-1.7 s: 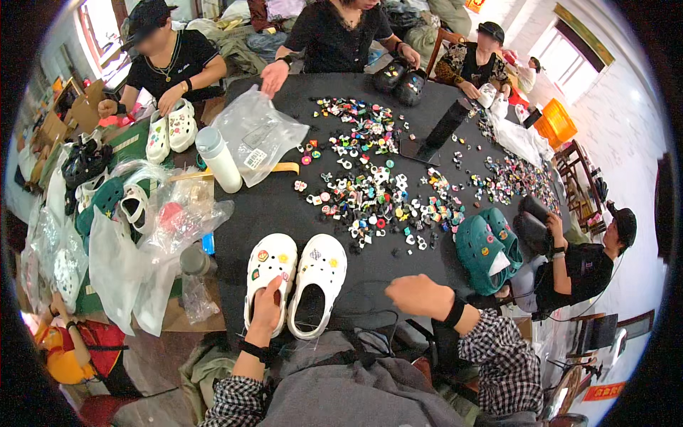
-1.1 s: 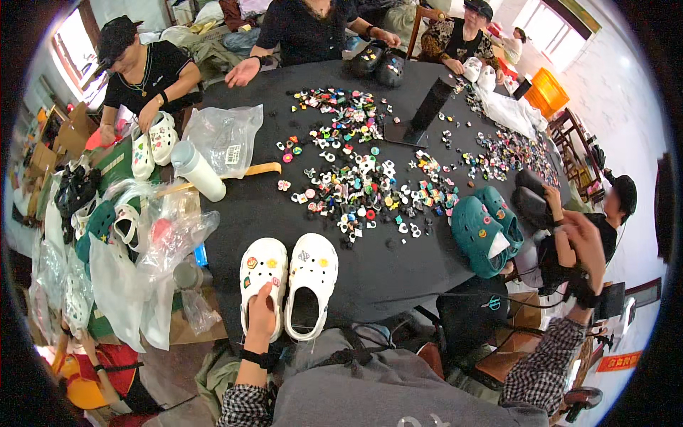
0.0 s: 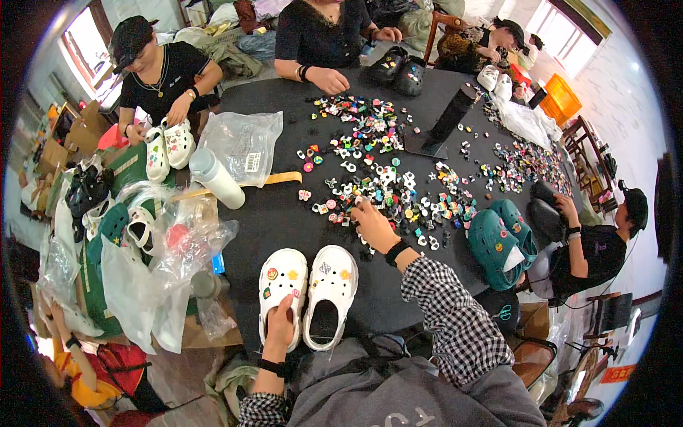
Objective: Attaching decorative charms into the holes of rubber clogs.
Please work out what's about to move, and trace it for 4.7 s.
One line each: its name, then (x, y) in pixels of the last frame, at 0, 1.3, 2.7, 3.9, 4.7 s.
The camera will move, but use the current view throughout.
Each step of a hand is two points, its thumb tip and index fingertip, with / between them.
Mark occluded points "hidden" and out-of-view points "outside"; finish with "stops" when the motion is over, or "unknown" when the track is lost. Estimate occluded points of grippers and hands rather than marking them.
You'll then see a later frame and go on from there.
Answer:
white clog with colorful charms: (282, 290) (284, 291) (277, 291) (277, 292) (270, 299)
white clog with gray and yellow charms: (332, 290) (332, 290) (324, 288) (323, 293) (316, 300)
left hand: (288, 298)/(292, 292) (289, 296)/(295, 289) (297, 301)/(296, 298) (309, 317)/(295, 305) (303, 327)/(281, 309)
right hand: (362, 224)/(355, 215) (364, 243)/(361, 239) (342, 268)/(340, 247) (303, 197)/(303, 191) (429, 169)/(433, 165)

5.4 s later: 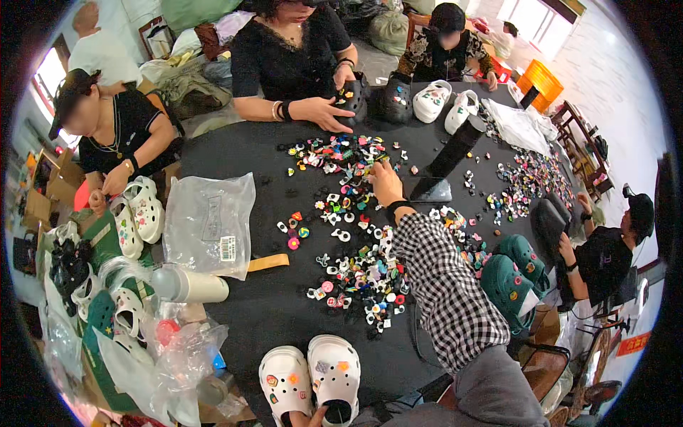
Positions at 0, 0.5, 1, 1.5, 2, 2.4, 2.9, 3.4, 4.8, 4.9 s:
white clog with gray and yellow charms: (334, 376) (333, 373) (329, 374) (326, 366) (324, 366) (323, 368) (327, 370) (324, 370) (333, 370) (333, 371)
left hand: (315, 403)/(311, 395) (317, 404)/(310, 403) (312, 397)/(305, 406) (313, 395)/(289, 383) (305, 390)/(300, 394) (307, 396)/(297, 392) (314, 401)/(293, 388) (311, 401)/(287, 387) (322, 400)/(304, 390) (323, 400)/(305, 389)
right hand: (373, 177)/(373, 172) (429, 201)/(428, 201) (436, 231)/(437, 228) (492, 223)/(488, 219) (454, 236)/(452, 233) (441, 228)/(442, 226) (426, 222)/(429, 220) (479, 225)/(477, 223) (424, 229)/(428, 225) (428, 231)/(431, 225)

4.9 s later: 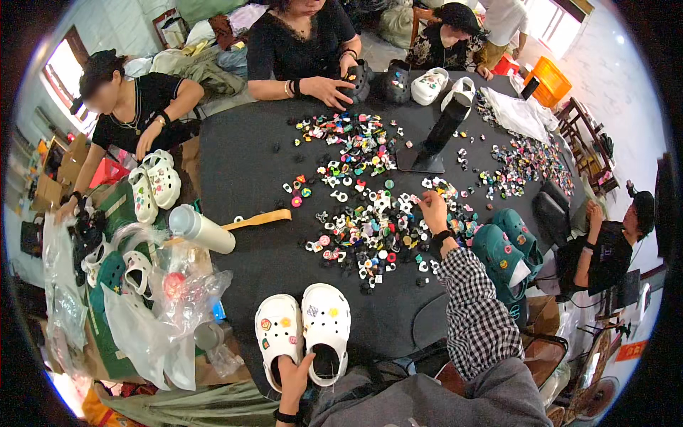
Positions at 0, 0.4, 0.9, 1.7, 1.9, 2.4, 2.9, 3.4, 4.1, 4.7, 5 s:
left hand: (313, 356)/(297, 346) (309, 354)/(290, 342) (305, 351)/(287, 337) (309, 351)/(294, 339) (309, 350)/(295, 341) (306, 350)/(288, 336) (305, 349)/(285, 332) (301, 347)/(284, 335) (302, 349)/(285, 335) (303, 350)/(285, 334) (300, 354)/(282, 340)
right hand: (421, 201)/(425, 196) (396, 254)/(395, 241) (343, 266)/(345, 237) (382, 280)/(382, 263) (384, 280)/(385, 265) (345, 289)/(342, 272) (380, 277)/(383, 259) (382, 279)/(382, 264) (386, 252)/(388, 232) (403, 243)/(401, 233) (416, 205)/(412, 199)

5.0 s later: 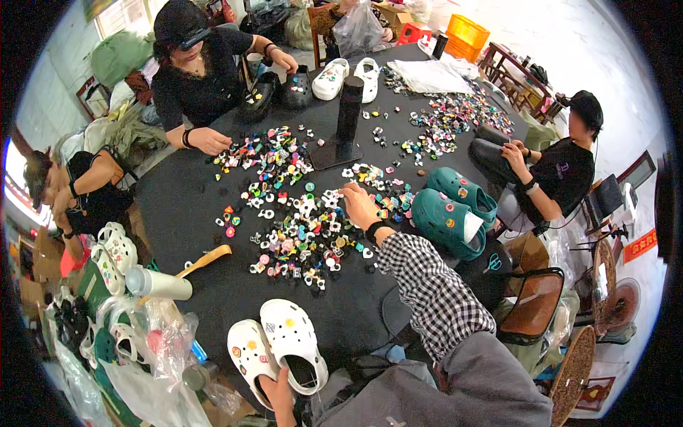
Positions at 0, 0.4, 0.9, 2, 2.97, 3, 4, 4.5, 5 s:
left hand: (286, 371)/(266, 363) (287, 374)/(265, 366) (288, 373)/(267, 366) (283, 374)/(279, 375) (285, 373)/(284, 378) (284, 372)/(282, 376) (288, 370)/(270, 363) (285, 363)/(266, 355) (282, 362)/(264, 354)
right hand: (347, 197)/(341, 193) (343, 195)/(342, 190) (363, 193)/(366, 188) (359, 170)/(360, 173) (360, 174)/(360, 172) (363, 173)/(363, 172) (371, 222)/(371, 221) (394, 257)/(392, 251) (393, 252)/(393, 242)

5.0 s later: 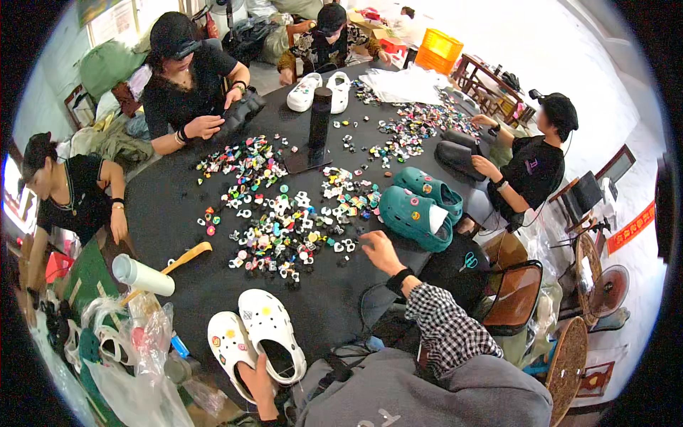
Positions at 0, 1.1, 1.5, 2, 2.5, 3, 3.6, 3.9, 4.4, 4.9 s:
pair of teal clogs with charms: (420, 208) (417, 209) (420, 209) (345, 227) (107, 389) (106, 364) stops
white clog with colorful charms: (233, 350) (233, 352) (235, 354) (248, 341) (262, 327) (263, 341) (250, 345) (236, 350) stops
white clog with gray and yellow charms: (270, 330) (268, 332) (268, 328) (276, 325) (287, 311) (303, 336) (278, 327) (268, 329) stops
left hand: (261, 356)/(244, 350) (260, 359)/(241, 354) (268, 352)/(254, 347) (277, 335)/(263, 331) (283, 319)/(271, 312) (281, 326)/(281, 320) (275, 343)/(263, 335) (257, 353)/(249, 344) (257, 354)/(253, 348) (276, 376)/(252, 363)
right hand: (364, 247)/(363, 238) (445, 222)/(445, 209) (445, 202)/(444, 190) (418, 196)/(415, 177) (92, 356)/(93, 344) (130, 357)/(126, 340) (226, 348)/(206, 338) (417, 218)/(400, 207) (346, 297)/(333, 286) (311, 342)/(290, 329)

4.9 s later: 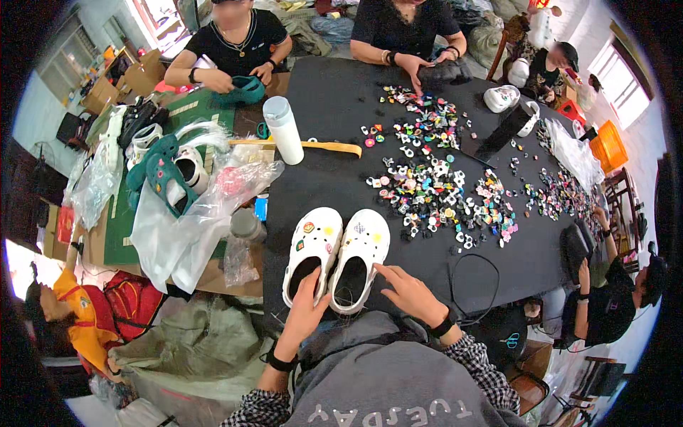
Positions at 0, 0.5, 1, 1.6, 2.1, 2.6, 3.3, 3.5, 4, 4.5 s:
left hand: (329, 295)/(320, 269) (358, 291)/(356, 269) (364, 259)/(371, 259) (369, 258)/(370, 263) (358, 263)/(362, 257) (359, 261)/(356, 264) (359, 263)/(356, 264) (359, 263)/(355, 266) stops
right hand: (385, 292)/(379, 267) (494, 286)/(495, 267) (573, 290)/(577, 275) (406, 271)/(400, 257) (360, 275)/(350, 252) (440, 239)/(438, 237) (432, 226)/(430, 222) (422, 211)/(420, 202) (426, 231)/(422, 223) (432, 202)/(428, 198)

